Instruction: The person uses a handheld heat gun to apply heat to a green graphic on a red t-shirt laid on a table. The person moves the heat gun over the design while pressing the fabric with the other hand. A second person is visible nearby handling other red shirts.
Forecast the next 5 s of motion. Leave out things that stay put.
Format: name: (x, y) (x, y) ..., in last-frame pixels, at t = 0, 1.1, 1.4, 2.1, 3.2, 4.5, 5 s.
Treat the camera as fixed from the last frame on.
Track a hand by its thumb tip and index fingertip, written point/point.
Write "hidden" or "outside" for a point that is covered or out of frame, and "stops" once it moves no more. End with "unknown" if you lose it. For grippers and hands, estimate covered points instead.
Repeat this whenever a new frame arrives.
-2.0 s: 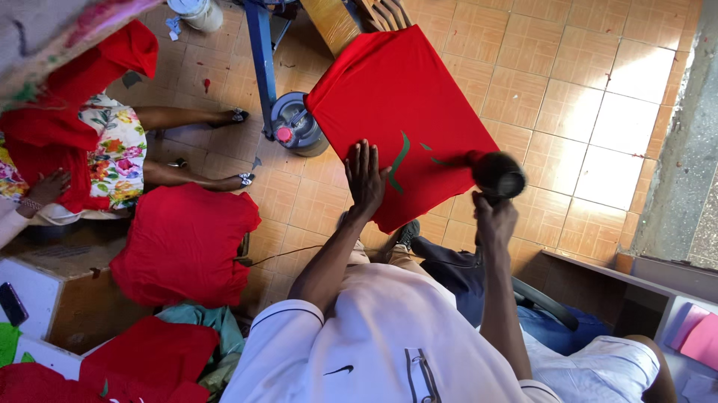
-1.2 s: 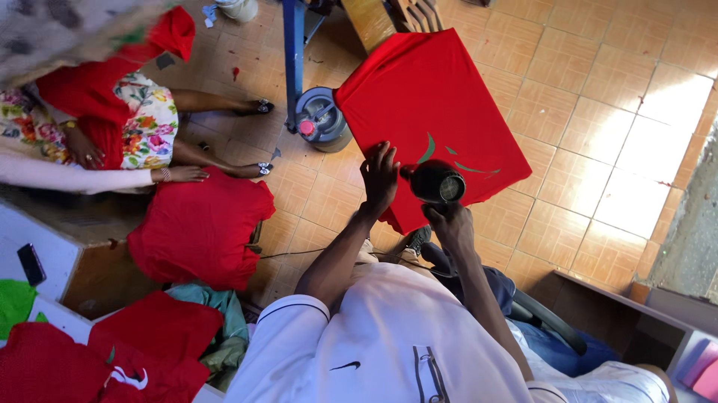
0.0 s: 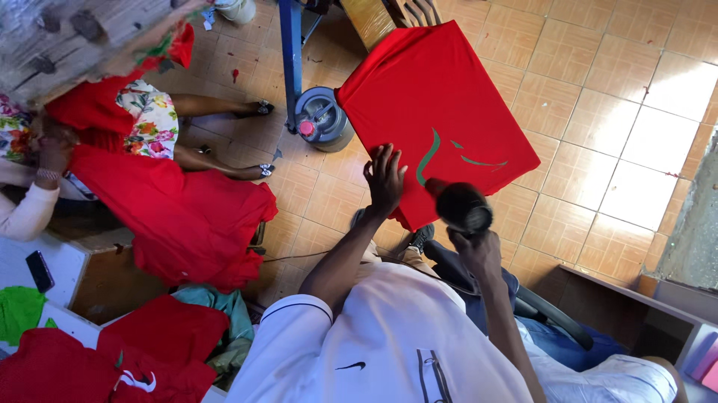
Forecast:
black heat gun (hair dryer): (461, 208) (528, 195) (479, 205) (503, 201) (455, 194) (472, 207) (513, 178)
red t-shirt with green print on platen: (435, 116) (435, 116) (369, 147) (150, 81) stops
left hand: (408, 166)/(400, 150) (430, 174)/(414, 148) (427, 173)/(412, 148) (430, 167)/(435, 160) (418, 160)/(415, 141) (417, 169)/(416, 153) (438, 185)/(418, 155)
right hand: (451, 229)/(462, 249) (493, 208)/(493, 218) (462, 224)/(462, 235) (475, 216)/(475, 229) (447, 219)/(451, 236) (456, 228)/(463, 247) (489, 198)/(491, 206)

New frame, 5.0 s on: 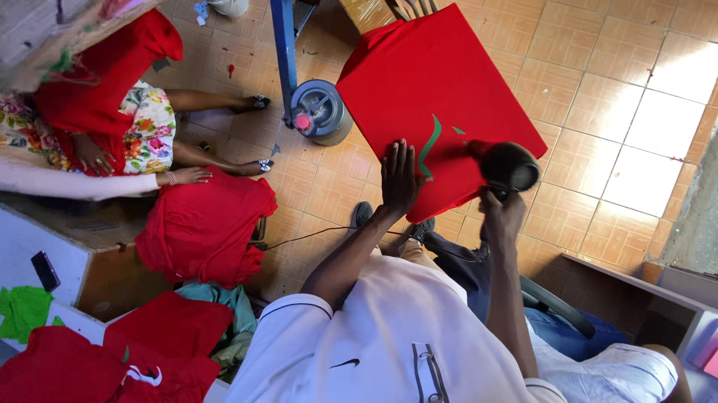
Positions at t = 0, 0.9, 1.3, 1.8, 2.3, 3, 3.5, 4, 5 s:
black heat gun (hair dryer): (507, 168) (473, 181) (457, 200) (464, 196) (512, 199) (532, 199) (480, 165) (452, 169) (534, 172)
red t-shirt with green print on platen: (438, 107) (438, 107) (438, 107) (438, 107) (369, 144) (122, 56) stops
red t-shirt with green print on platen: hidden hidden hidden hidden hidden (546, 34) (449, 97) (431, 106) (431, 106)
left hand: (433, 178)/(412, 147) (420, 164)/(412, 142) (413, 161)/(409, 141) (413, 160)/(410, 145) (460, 215)/(460, 177) (434, 163)/(433, 145) (434, 172)/(417, 143) (412, 162)/(395, 141) (415, 167)/(390, 144)
right hand: (484, 190)/(486, 198) (453, 205)/(453, 218) (445, 226)/(448, 233) (445, 223)/(451, 235) (484, 214)/(489, 226) (493, 211)/(494, 226) (459, 182)/(463, 203) (437, 192)/(442, 207) (503, 190)/(510, 205)

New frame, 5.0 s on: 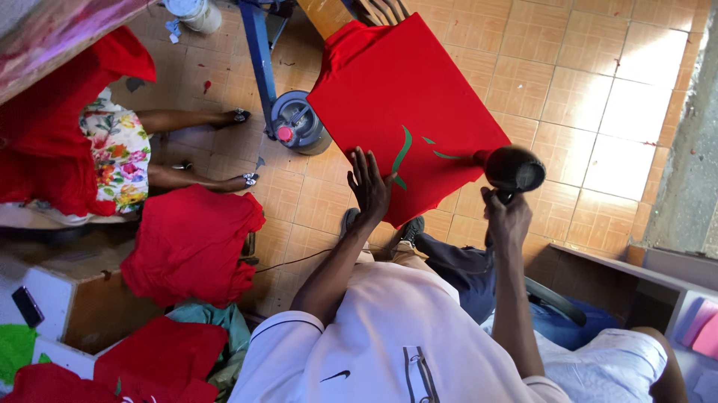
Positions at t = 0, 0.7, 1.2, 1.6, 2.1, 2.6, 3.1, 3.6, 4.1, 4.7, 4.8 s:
black heat gun (hair dryer): (513, 170) (430, 158) (429, 204) (435, 180) (516, 187) (531, 208) (547, 224) (515, 200) (493, 183) (442, 197) (433, 187)
red t-shirt with green print on platen: (404, 114) (404, 114) (404, 114) (404, 114) (404, 114) (404, 114) (419, 113) (308, 161) (31, 133) stops
red t-shirt with green print on platen: hidden hidden hidden hidden hidden hidden hidden hidden (512, 41) (398, 127) (393, 128)
left hand: (397, 172)/(371, 152) (371, 166)/(362, 149) (393, 172)/(374, 153) (388, 173)/(374, 155) (431, 186)/(410, 153) (431, 137)/(412, 108) (485, 201)/(492, 163) (352, 156)/(322, 140) (396, 158)/(383, 142) (399, 161)/(380, 139) (392, 165)/(370, 142)
right hand: (485, 190)/(492, 204) (416, 184)/(431, 192) (422, 228)/(439, 236) (425, 202)/(439, 216) (479, 201)/(469, 214) (497, 217)/(489, 233) (506, 230)/(505, 238) (482, 214)/(476, 223) (459, 202)/(462, 207) (425, 224)/(428, 230) (420, 217)/(422, 225)

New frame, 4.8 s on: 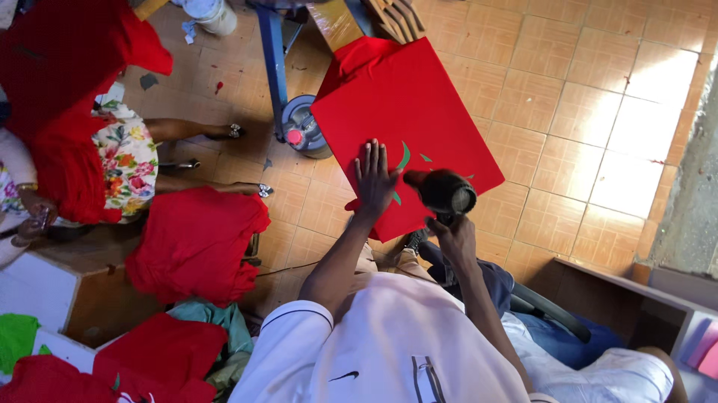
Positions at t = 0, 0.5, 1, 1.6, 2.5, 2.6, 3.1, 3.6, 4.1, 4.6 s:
black heat gun (hair dryer): (444, 193) (410, 192) (437, 170) (435, 199) (427, 212) (439, 213) (506, 198) (447, 156) (426, 199) (424, 206)
red t-shirt with green print on platen: (406, 132) (390, 146) stops
left hand: (402, 169)/(382, 145) (367, 176)/(345, 160) (376, 178)/(368, 164) (363, 176)/(367, 184) (354, 176)/(357, 169) (362, 171)/(366, 165) (398, 180)/(382, 162) (398, 185)/(378, 161) (376, 181)/(375, 165) (370, 184)/(353, 168)
right hand: (430, 221)/(431, 229) (403, 222)/(413, 227) (420, 204)/(429, 204) (418, 231)/(431, 238) (420, 240)/(438, 248) (427, 242)/(443, 256) (476, 219)/(480, 223) (426, 183)/(436, 186) (418, 229)/(433, 234) (419, 239)/(433, 246)

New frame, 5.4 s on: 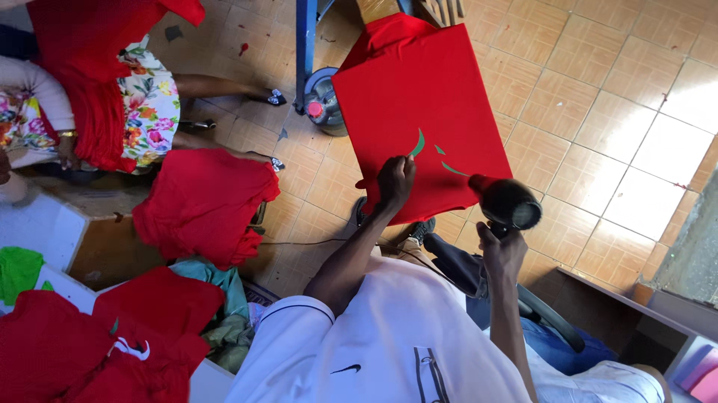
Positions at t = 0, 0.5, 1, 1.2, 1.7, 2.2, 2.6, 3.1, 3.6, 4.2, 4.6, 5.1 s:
black heat gun (hair dryer): (508, 204) (486, 175) (465, 180) (467, 185) (478, 189) (463, 183) (425, 189) (391, 206) (397, 192) (402, 180) (396, 175) (414, 184)
red t-shirt with green print on platen: (417, 121) (417, 121) (417, 121) (417, 121) (417, 121) (417, 121) (417, 121) (417, 121) (332, 157) (323, 153) (321, 153) (352, 147)
left hand: (412, 156)/(408, 168) (415, 164)/(409, 180) (404, 158)/(394, 142) (413, 164)/(392, 141) (398, 160)/(371, 140) (388, 160)/(362, 140) (369, 156)/(349, 142) (355, 154)/(351, 146) (368, 154)/(352, 131) (351, 146)/(342, 135) (317, 157)/(324, 164) (336, 153)/(343, 163)
right hand: (479, 224)/(485, 228) (461, 201)/(467, 210) (437, 209)/(444, 219) (442, 211)/(450, 218) (451, 216)/(458, 223) (439, 208)/(444, 211) (406, 212)/(420, 207) (385, 223)/(402, 220) (379, 208)/(399, 191) (386, 205)/(408, 190) (377, 197)/(394, 187) (392, 203)/(411, 209)

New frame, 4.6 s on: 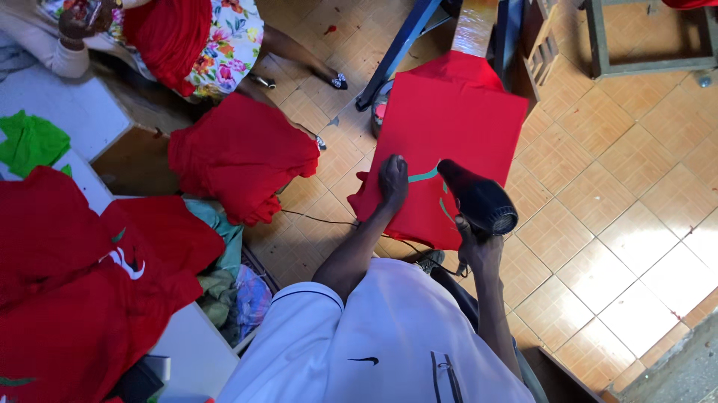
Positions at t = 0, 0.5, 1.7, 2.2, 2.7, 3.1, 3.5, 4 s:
black heat gun (hair dryer): (482, 203) (496, 218) (515, 232) (502, 227) (496, 229) (503, 234) (515, 238) (508, 231)
red t-shirt with green print on platen: (444, 154) (467, 157) (491, 165) (491, 165) (491, 165) (491, 165) (494, 166) (495, 170)
left hand: (401, 156)/(403, 165) (420, 159)/(420, 172) (448, 180)/(436, 156) (453, 179)/(445, 158) (456, 183)/(451, 162) (457, 187)/(454, 165) (435, 168)/(424, 170) (437, 166)/(431, 171)
right hand: (457, 216)/(472, 213) (468, 227)/(479, 239) (485, 237)/(503, 238) (475, 236)/(492, 233) (471, 239)/(494, 234) (474, 239)/(482, 240) (485, 242)/(500, 242) (489, 246)/(498, 246)

